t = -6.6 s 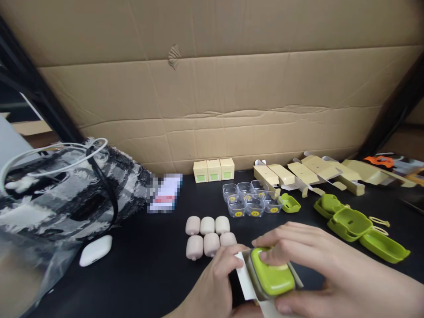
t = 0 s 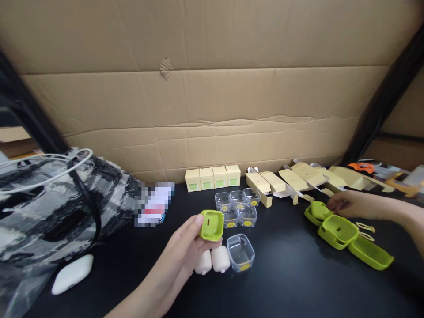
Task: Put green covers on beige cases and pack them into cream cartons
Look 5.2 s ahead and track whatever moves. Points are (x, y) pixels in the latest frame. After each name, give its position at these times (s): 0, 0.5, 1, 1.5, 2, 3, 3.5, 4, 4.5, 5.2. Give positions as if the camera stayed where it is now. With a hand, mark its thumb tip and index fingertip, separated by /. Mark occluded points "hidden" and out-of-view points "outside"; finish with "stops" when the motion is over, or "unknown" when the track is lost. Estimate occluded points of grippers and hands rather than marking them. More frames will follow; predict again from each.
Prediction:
green cover: (211, 225) (212, 230) (214, 232) (218, 235) (219, 237) (228, 254) (231, 248) (232, 272) (246, 258) (274, 237)
small yellow strap: hidden (327, 207) (309, 193) (257, 224) (227, 226) (233, 236) (236, 240) (230, 247) (224, 254) (272, 233)
beige rounded case: (221, 259) (221, 259) (221, 259) (221, 259) (221, 259) (221, 259) (221, 259) (221, 259) (221, 259) (219, 248)
left hand: (205, 214)/(216, 223) (206, 217)/(221, 229) (209, 218)/(222, 227) (209, 221)/(222, 238) (211, 224)/(221, 234) (223, 240)/(228, 243) (223, 240)/(227, 240) (230, 257)/(218, 261) (216, 254)/(214, 258) (219, 262)/(221, 237)
right hand: (337, 205)/(327, 213) (329, 206)/(336, 211) (305, 191)/(308, 193) (256, 226)/(239, 211) (229, 236)/(223, 230) (232, 246)/(227, 249) (238, 266)/(225, 228) (241, 299)/(226, 249) (250, 274)/(247, 232) (259, 249)/(261, 218)

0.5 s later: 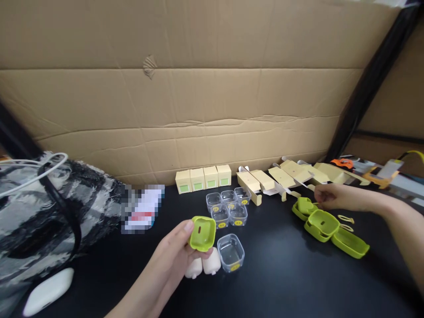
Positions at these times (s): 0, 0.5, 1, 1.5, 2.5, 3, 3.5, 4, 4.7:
green cover: (202, 233) (204, 235) (208, 238) (209, 239) (218, 256) (221, 250) (219, 275) (234, 260) (262, 237)
small yellow strap: (314, 203) (296, 192) (246, 224) (216, 229) (222, 238) (226, 242) (220, 250) (213, 258) (260, 233)
beige rounded case: (211, 261) (211, 261) (211, 261) (211, 261) (211, 261) (211, 261) (211, 261) (211, 261) (209, 251)
left hand: (196, 220)/(212, 231) (198, 221)/(212, 229) (198, 224)/(212, 241) (201, 227)/(211, 236) (212, 243)/(217, 245) (212, 243)/(217, 242) (220, 259)/(208, 264) (206, 258)/(204, 262) (209, 266)/(210, 240)
right hand: (316, 202)/(322, 206) (292, 189)/(294, 191) (245, 226)/(229, 212) (218, 238)/(212, 233) (222, 248)/(217, 251) (227, 269)/(213, 231) (229, 302)/(212, 254) (239, 276)/(234, 234) (248, 250)/(249, 218)

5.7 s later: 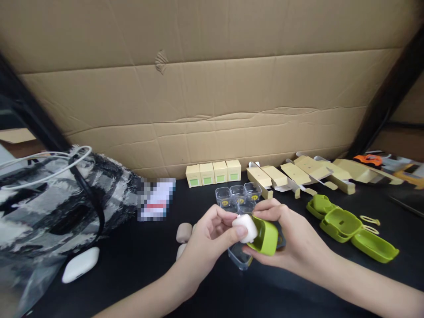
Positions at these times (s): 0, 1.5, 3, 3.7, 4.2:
green cover: (264, 237) (242, 240) (242, 240) (236, 230) (244, 235)
beige rounded case: (244, 229) (236, 243) (243, 257) (240, 243) (243, 245)
left hand: (250, 225)/(237, 225) (240, 232)/(246, 233) (262, 271)/(255, 236) (257, 260)/(244, 219) (260, 260)/(235, 220)
right hand: (248, 246)/(257, 221) (258, 252)/(245, 242) (266, 263)/(264, 275) (258, 244)/(251, 241) (252, 265)/(245, 231)

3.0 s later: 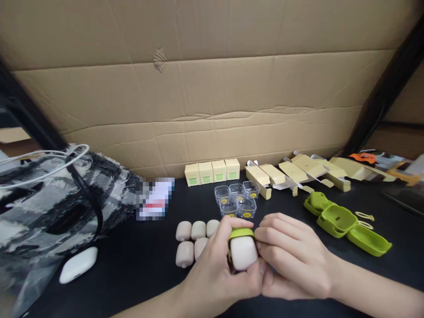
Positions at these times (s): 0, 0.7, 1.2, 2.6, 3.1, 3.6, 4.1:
clear container with yellow sticker: hidden hidden hidden (242, 260) (244, 258) (245, 244) (245, 245)
green cover: (242, 237) (235, 226) (243, 231) (243, 246) (245, 247) (244, 233) (244, 234)
small yellow strap: hidden hidden hidden (244, 239) (246, 241) (244, 228) hidden
beige rounded case: (243, 253) (239, 239) (243, 241) hidden hidden hidden hidden
cream carton: (258, 178) (258, 178) (258, 178) (258, 178) (258, 178) (258, 178) (270, 183)
left hand: (261, 266)/(255, 232) (257, 255)/(244, 216) (259, 255)/(235, 217) (246, 273)/(233, 222) (238, 261)/(236, 222) (233, 248)/(236, 218) (244, 230)/(230, 205)
right hand: (265, 258)/(263, 270) (258, 240)/(250, 236) (252, 261)/(245, 228) (251, 262)/(233, 240) (251, 262)/(238, 243) (268, 191)/(267, 186) (277, 185)/(278, 189)

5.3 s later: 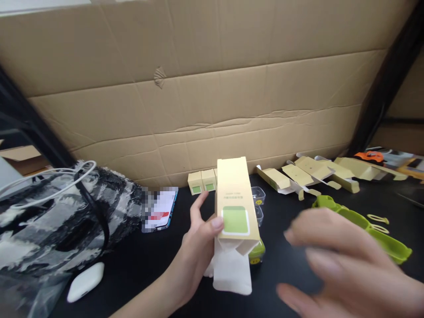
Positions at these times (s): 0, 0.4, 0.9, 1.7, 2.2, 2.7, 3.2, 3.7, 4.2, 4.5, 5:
clear container with yellow sticker: (256, 257) (256, 257) (256, 257) (256, 257) (256, 257) (253, 250) (241, 233) (247, 286) (245, 282) hidden hidden
green cover: (257, 249) (257, 249) (257, 249) (257, 249) (254, 244) (251, 240) (254, 228) (271, 279) (258, 279) (259, 284) (264, 282)
small yellow strap: hidden hidden hidden hidden hidden (252, 237) (260, 225) (277, 272) (264, 280) (261, 279) hidden
cream carton: (235, 212) (230, 208) (234, 206) (241, 215) (245, 219) (270, 296) (277, 305) (265, 313) (255, 307) (262, 299) (258, 289)
left hand: (221, 211)/(209, 192) (223, 222)/(217, 193) (236, 232)/(222, 196) (249, 259)/(234, 212) (244, 256)/(231, 209) outside/(248, 262) outside/(250, 279) outside/(237, 275) outside/(236, 266) outside/(242, 268) outside/(247, 273)

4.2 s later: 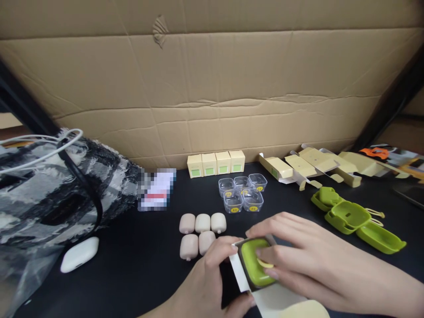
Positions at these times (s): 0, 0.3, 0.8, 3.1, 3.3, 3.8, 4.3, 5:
cream carton: (254, 287) (260, 280) (257, 271) (250, 159) stops
clear container with yellow sticker: (252, 201) (252, 201) (252, 201) (252, 201) (252, 201) (252, 201) (255, 236) (251, 233)
left hand: (254, 300)/(238, 250) (250, 298)/(244, 252) (247, 304)/(246, 256) unknown
right hand: (271, 269)/(264, 271) (269, 265)/(266, 275) (303, 305)/(267, 246) (245, 157)/(243, 152) (242, 157)/(240, 151) (259, 155)/(258, 154) (265, 247)/(266, 251) (314, 178)/(317, 175)

